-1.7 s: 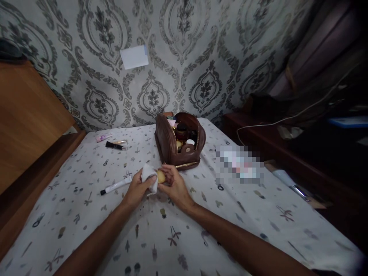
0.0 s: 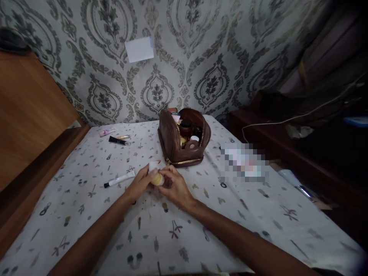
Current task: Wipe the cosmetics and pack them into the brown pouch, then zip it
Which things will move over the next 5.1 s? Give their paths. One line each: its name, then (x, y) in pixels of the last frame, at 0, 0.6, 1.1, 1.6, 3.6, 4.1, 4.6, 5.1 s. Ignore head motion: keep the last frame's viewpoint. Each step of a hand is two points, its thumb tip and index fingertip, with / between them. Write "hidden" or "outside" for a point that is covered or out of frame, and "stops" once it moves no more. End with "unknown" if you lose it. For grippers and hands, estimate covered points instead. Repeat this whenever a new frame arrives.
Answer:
white wipe: (153, 167) (157, 177) (159, 164) (156, 163) hidden hidden (162, 186) (155, 180)
small yellow-lidded jar: (158, 179) (161, 175) (163, 172) (164, 169) (185, 133) stops
left hand: (159, 170)/(162, 164) (163, 178)/(168, 173) (156, 168)/(159, 169) (157, 167)/(157, 164) unknown
right hand: (156, 185)/(155, 175) (159, 183)/(161, 177) (159, 176)/(161, 170) (160, 175)/(162, 162) (185, 138)/(186, 135) (198, 125)/(197, 133) (166, 172)/(181, 180) (164, 172)/(177, 178)

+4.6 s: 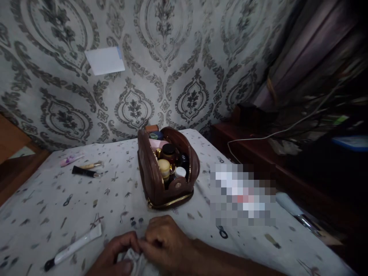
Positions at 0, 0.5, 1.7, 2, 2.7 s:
white wipe: (135, 261) (118, 263) (99, 246) (110, 251) (100, 272)
slim white tube with black cap: (75, 247) (75, 247) (99, 270) outside (135, 236)
left hand: (128, 258)/(135, 247) (126, 270)/(127, 260) (92, 254)/(101, 245) (122, 251)/(128, 236) (112, 272)/outside
right hand: (139, 238)/(162, 249) (137, 232)/(158, 239) (119, 258)/(117, 230) (123, 242)/(119, 224) (134, 217)/(133, 217)

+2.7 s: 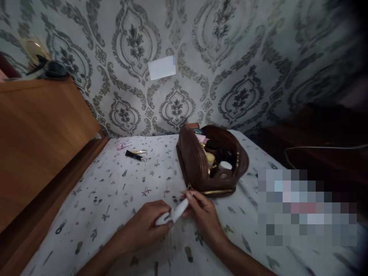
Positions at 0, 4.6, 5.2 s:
slim white tube with black cap: (179, 210) (219, 137) hidden
right hand: (185, 193)/(180, 195) (225, 134)/(227, 141) (170, 208)/(176, 221)

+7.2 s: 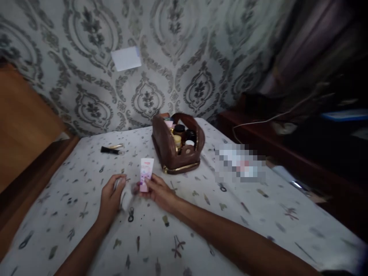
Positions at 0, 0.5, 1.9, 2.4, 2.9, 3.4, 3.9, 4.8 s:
white wipe: (125, 199) (134, 195) (130, 192) (119, 191) (113, 192) (131, 201) (127, 199) (108, 184)
pink and white tube: (146, 174) (136, 177) (135, 185) (131, 186) (130, 187) (132, 189) (131, 183) (131, 185)
left hand: (125, 179)/(126, 178) (135, 189)/(138, 177) (137, 193)/(131, 175) (122, 181)/(118, 174) (120, 178)/(115, 172) (141, 191)/(140, 180) (136, 188)/(134, 176) (114, 178)/(116, 177)
right hand: (144, 179)/(142, 178) (134, 198)/(139, 181) (139, 197)/(135, 182) (138, 200)/(126, 191) (133, 203)/(132, 187) (142, 201)/(131, 186) (136, 196)/(135, 178) (135, 200)/(133, 185)

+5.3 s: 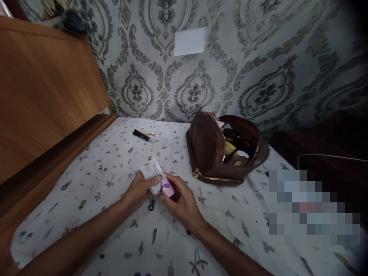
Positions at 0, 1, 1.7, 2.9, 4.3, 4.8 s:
white wipe: (149, 175) (152, 186) (158, 184) (137, 166) hidden hidden
pink and white tube: (162, 179) (161, 178) (174, 179) (162, 177) (238, 149) (230, 148)
left hand: (165, 175)/(162, 174) (161, 173)/(163, 177) (169, 191)/(169, 174) (154, 164)/(151, 169) unknown
right hand: (163, 194)/(162, 174) (162, 194)/(160, 172) (173, 177)/(171, 177) (175, 177)/(175, 167) (256, 137)/(249, 141) (246, 139)/(234, 134)

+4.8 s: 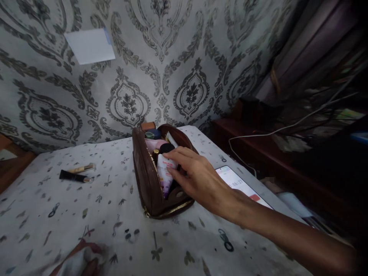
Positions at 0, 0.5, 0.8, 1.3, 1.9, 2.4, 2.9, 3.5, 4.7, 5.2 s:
white wipe: hidden (72, 270) (71, 270) (63, 252) (80, 190) (69, 247) (61, 267) (54, 274) outside outside
black tube with silver tip: (75, 176) (75, 176) (75, 176) (75, 176) (55, 194) (113, 258) outside (108, 271) (121, 233) (109, 252)
right hand: (171, 164)/(159, 161) (177, 163)/(163, 160) (177, 167)/(166, 165) (139, 248)/(119, 255) (102, 271)/(91, 275) outside/(97, 273) outside outside outside outside

